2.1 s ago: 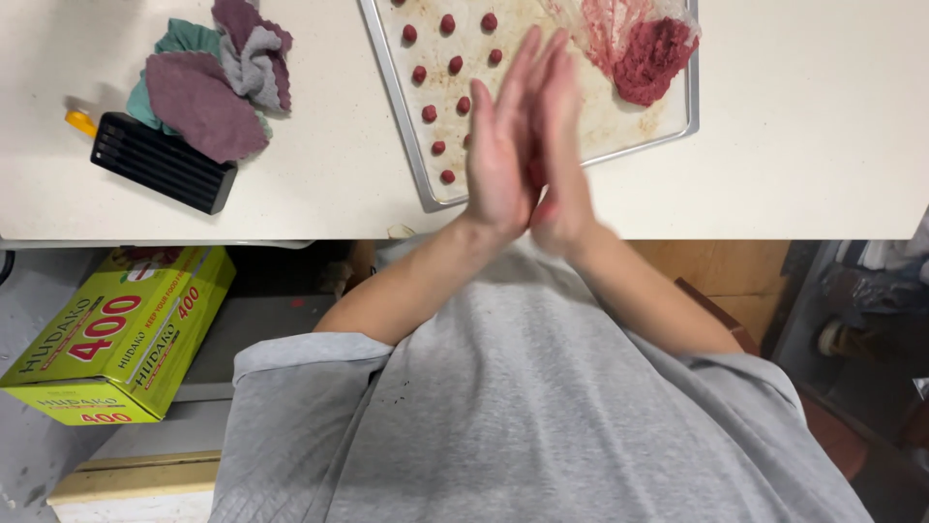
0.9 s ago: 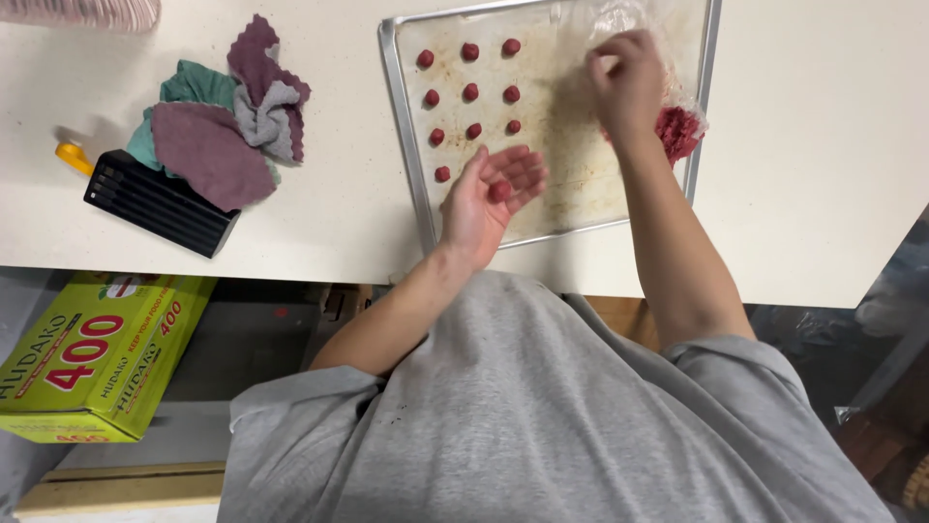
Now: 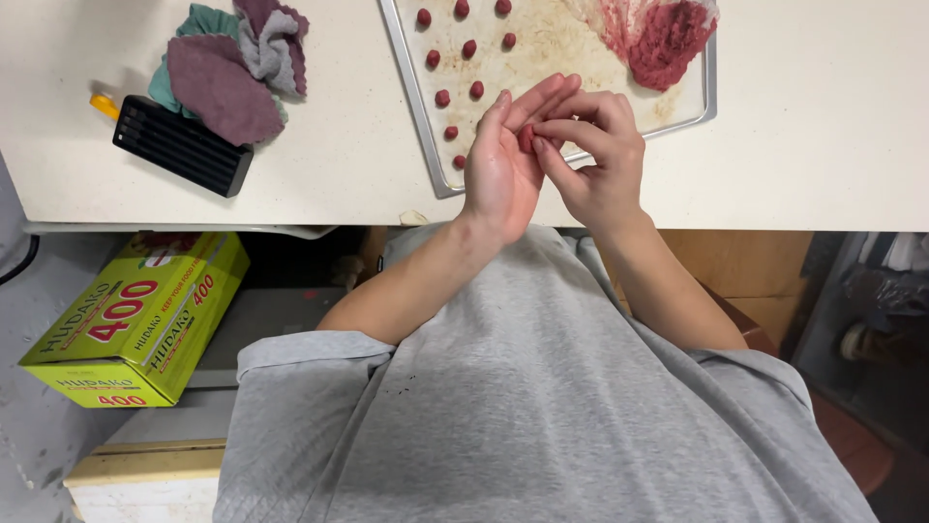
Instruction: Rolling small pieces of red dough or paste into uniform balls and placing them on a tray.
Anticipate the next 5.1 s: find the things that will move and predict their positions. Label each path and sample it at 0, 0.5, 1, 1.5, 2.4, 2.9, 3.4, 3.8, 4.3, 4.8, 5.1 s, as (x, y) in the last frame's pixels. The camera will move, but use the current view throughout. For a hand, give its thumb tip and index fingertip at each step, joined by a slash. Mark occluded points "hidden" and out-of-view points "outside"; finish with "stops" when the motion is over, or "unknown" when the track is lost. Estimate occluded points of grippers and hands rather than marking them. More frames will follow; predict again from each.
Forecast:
small red dough ball: (528, 139) (547, 152) (601, 131) (616, 99) (562, 67) (532, 96) (598, 90) (511, 141) (478, 143) (452, 131) (512, 102)
left hand: (499, 95)/(558, 77) (520, 108)/(576, 87) (603, 84)/(614, 61) (617, 48)/(624, 31) (558, 34)/(583, 29) (522, 59)/(550, 51) (577, 45)/(622, 29) (488, 107)/(524, 92) (453, 114)/(487, 97) (426, 97)/(461, 80) (486, 61)/(531, 43)
right hand: (538, 143)/(540, 124) (553, 165)/(558, 139) (604, 143)/(614, 125) (634, 105)/(643, 91) (701, 26)/(698, 17) (674, 46)/(683, 37) (632, 104)/(638, 90) (658, 39)/(662, 31) (625, 58)/(626, 47) (643, 60)/(645, 49) (627, 75)/(629, 67)

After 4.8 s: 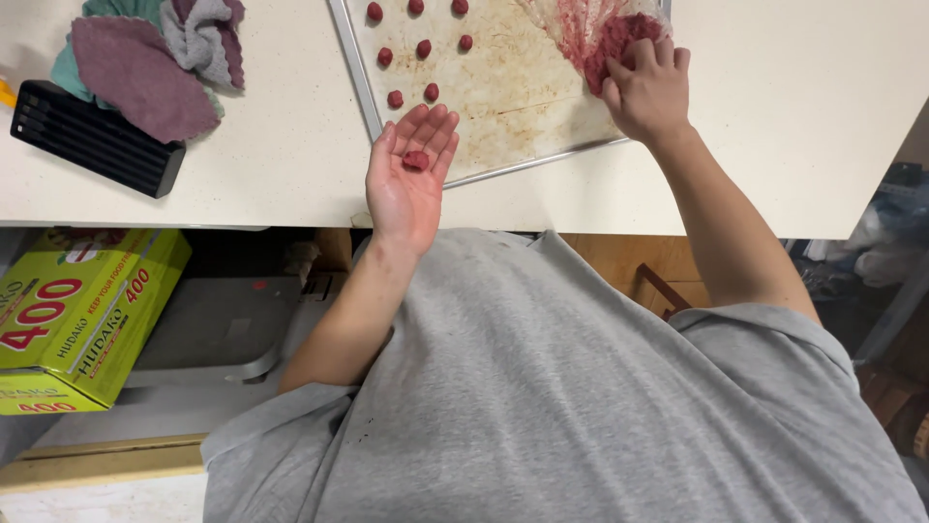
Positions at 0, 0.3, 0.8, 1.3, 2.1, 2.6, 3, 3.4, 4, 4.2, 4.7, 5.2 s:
small red dough ball: (415, 161) (479, 136) hidden hidden hidden hidden hidden hidden (505, 198) (511, 186) (487, 179) (504, 181)
left hand: (387, 126)/(425, 108) (452, 93)/(499, 76) (501, 111)/(559, 71) (495, 125)/(553, 83) (455, 108)/(525, 49) (458, 142)/(526, 88) (466, 139)/(507, 75) (445, 124)/(518, 82) (458, 101)/(536, 72) (443, 93)/(509, 60) (473, 121)/(520, 120) (486, 121)/(530, 113)
right hand: (614, 83)/(616, 71) (596, 111)/(599, 103) (534, 266)/(498, 129) (563, 210)/(546, 64) (521, 309)/(513, 170) (494, 304)/(488, 147) (503, 262)/(497, 111) (498, 251)/(489, 112) (491, 219)/(501, 188) (497, 201)/(514, 169) (484, 192)/(493, 165) (511, 187)/(514, 173)

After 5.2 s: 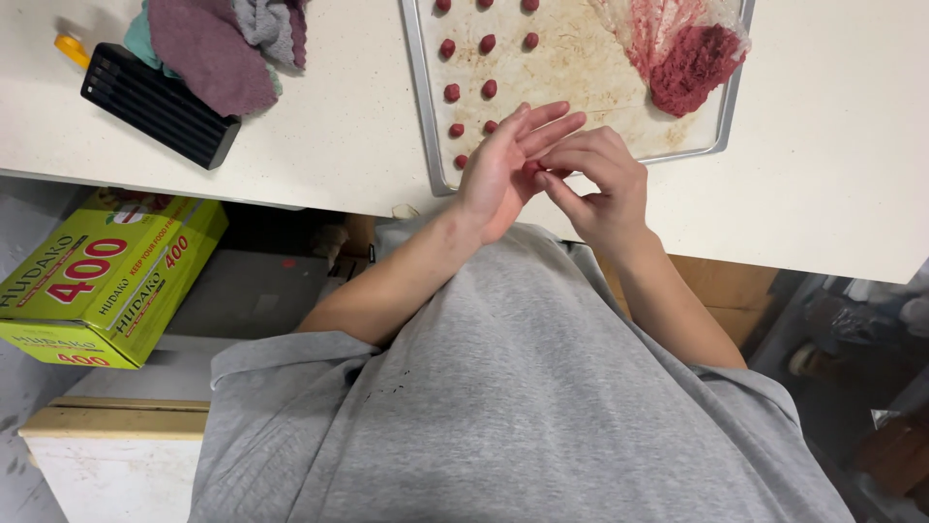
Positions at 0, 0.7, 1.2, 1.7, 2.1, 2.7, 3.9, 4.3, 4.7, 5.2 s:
small red dough ball: (533, 171) (520, 161) (475, 160) (569, 159) hidden hidden hidden (519, 168) (530, 76) (517, 74)
left hand: (521, 108)/(567, 105) (520, 98)/(544, 97) (462, 103)/(492, 103) (543, 87)/(597, 65) (495, 93)/(552, 53) (481, 117)/(547, 80) (462, 107)/(520, 86) (463, 76)/(520, 67) (392, 59)/(427, 35) (382, 53)/(415, 30)
right hand: (539, 179)/(545, 164) (616, 148)/(631, 137) (650, 119)/(680, 95) (615, 135)/(598, 74) (523, 207)/(524, 93) (523, 194)/(528, 86) (490, 197)/(503, 119) (513, 182)/(510, 135) (519, 84)/(529, 67) (519, 87)/(529, 61)

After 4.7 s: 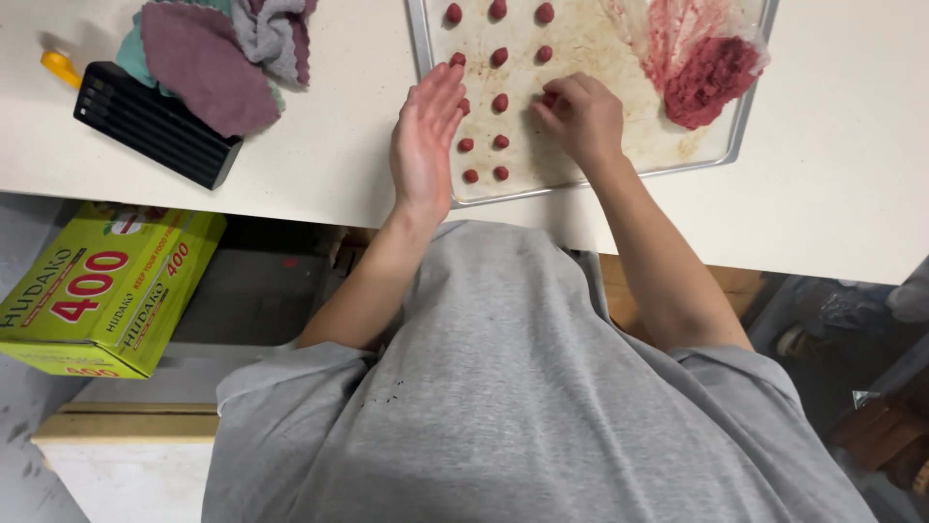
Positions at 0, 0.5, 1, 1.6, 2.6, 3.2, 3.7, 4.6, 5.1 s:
small red dough ball: hidden hidden hidden hidden (721, 81) (581, 206) (596, 247) (642, 226) (638, 218)
left hand: (411, 93)/(445, 62) (400, 88)/(434, 60) (443, 96)/(466, 75) (444, 102)/(464, 78) (468, 106)/(493, 86) (572, 143)/(651, 147) (592, 160)/(666, 146) (624, 139)/(716, 127) (626, 132)/(710, 120)
right hand: (536, 105)/(548, 89) (536, 108)/(548, 83) (695, 94)/(708, 71) (706, 95)/(704, 89) (722, 82)/(725, 68) (581, 211)/(591, 201) (618, 293)/(616, 264) (683, 331)/(666, 232) (703, 328)/(675, 231)

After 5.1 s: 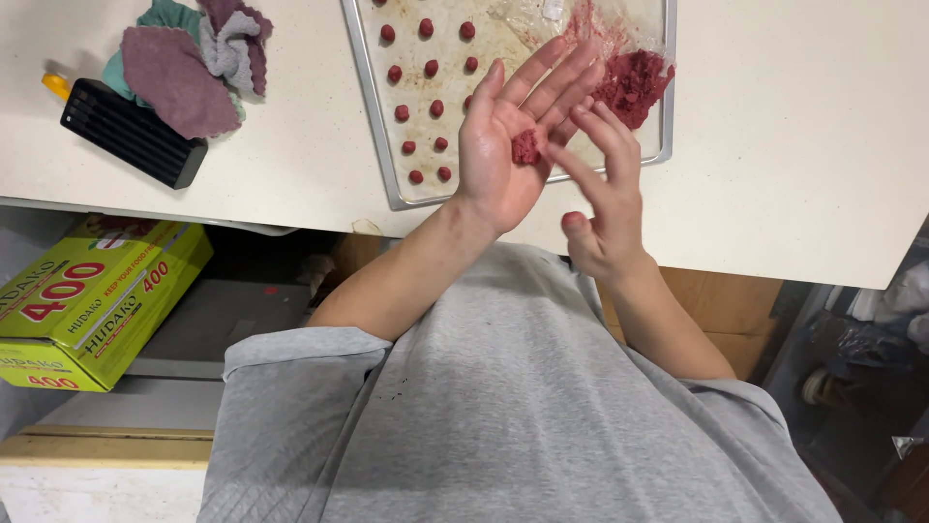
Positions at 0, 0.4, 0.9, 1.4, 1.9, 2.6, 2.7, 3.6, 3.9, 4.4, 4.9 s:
small red dough ball: (525, 148) (523, 146) (518, 149) (527, 158) (526, 162) (519, 138) (514, 135) (495, 109) (452, 108) (514, 177) (534, 183)
left hand: (496, 66)/(562, 47) (493, 63)/(561, 41) (487, 64)/(557, 39) (496, 74)/(573, 51) (484, 76)/(564, 55) (450, 58)/(539, 21) (443, 55)/(530, 20) (414, 34)/(505, 33) (364, 43)/(464, 23) (459, 90)/(543, 77) (495, 96)/(579, 85)
right hand: (568, 214)/(547, 144) (658, 201)/(607, 120) (639, 218)/(595, 136) (648, 158)/(594, 126) (560, 255)/(582, 160) (528, 270)/(524, 179) (535, 274)/(524, 191) (626, 171)/(541, 145) (717, 156)/(639, 130) (639, 179)/(583, 154) (571, 200)/(588, 197)

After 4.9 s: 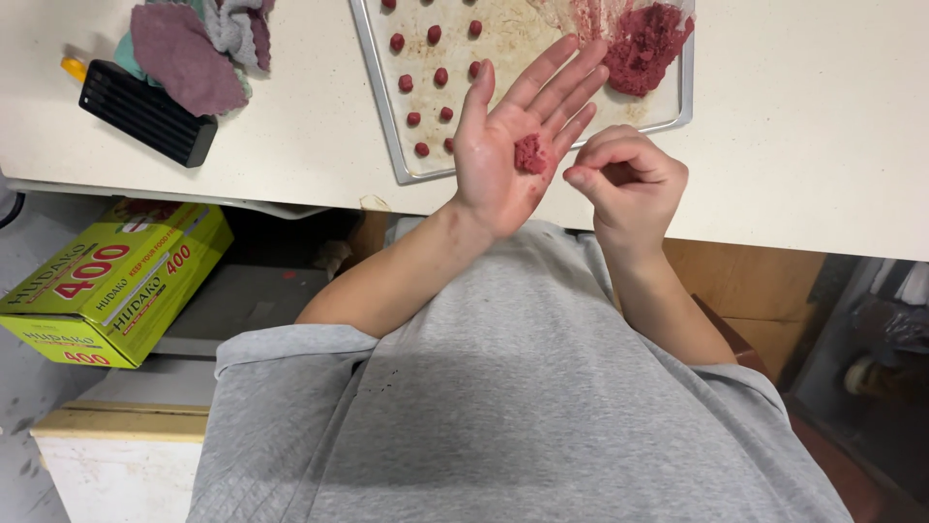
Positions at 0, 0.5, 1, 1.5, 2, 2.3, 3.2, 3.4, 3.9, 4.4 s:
small red dough ball: (530, 154) (540, 155) (522, 135) (489, 118) (456, 100) (447, 118) (450, 80) (451, 66) (445, 57) (458, 63)
left hand: (484, 63)/(573, 46) (499, 64)/(585, 50) (486, 42)/(562, 6) (438, 31)/outside (371, 11)/outside (372, 3)/outside (445, 3)/outside outside (436, 1)/outside (447, 6)/(486, 0)
right hand: (569, 170)/(586, 166) (554, 174)/(571, 168) (540, 232)/(523, 149) (498, 208)/(496, 79) (466, 194)/(473, 79) (452, 149)/(468, 108) (454, 82)/(457, 57) (562, 60)/(560, 57) (602, 78)/(629, 54) (650, 42)/(665, 17)

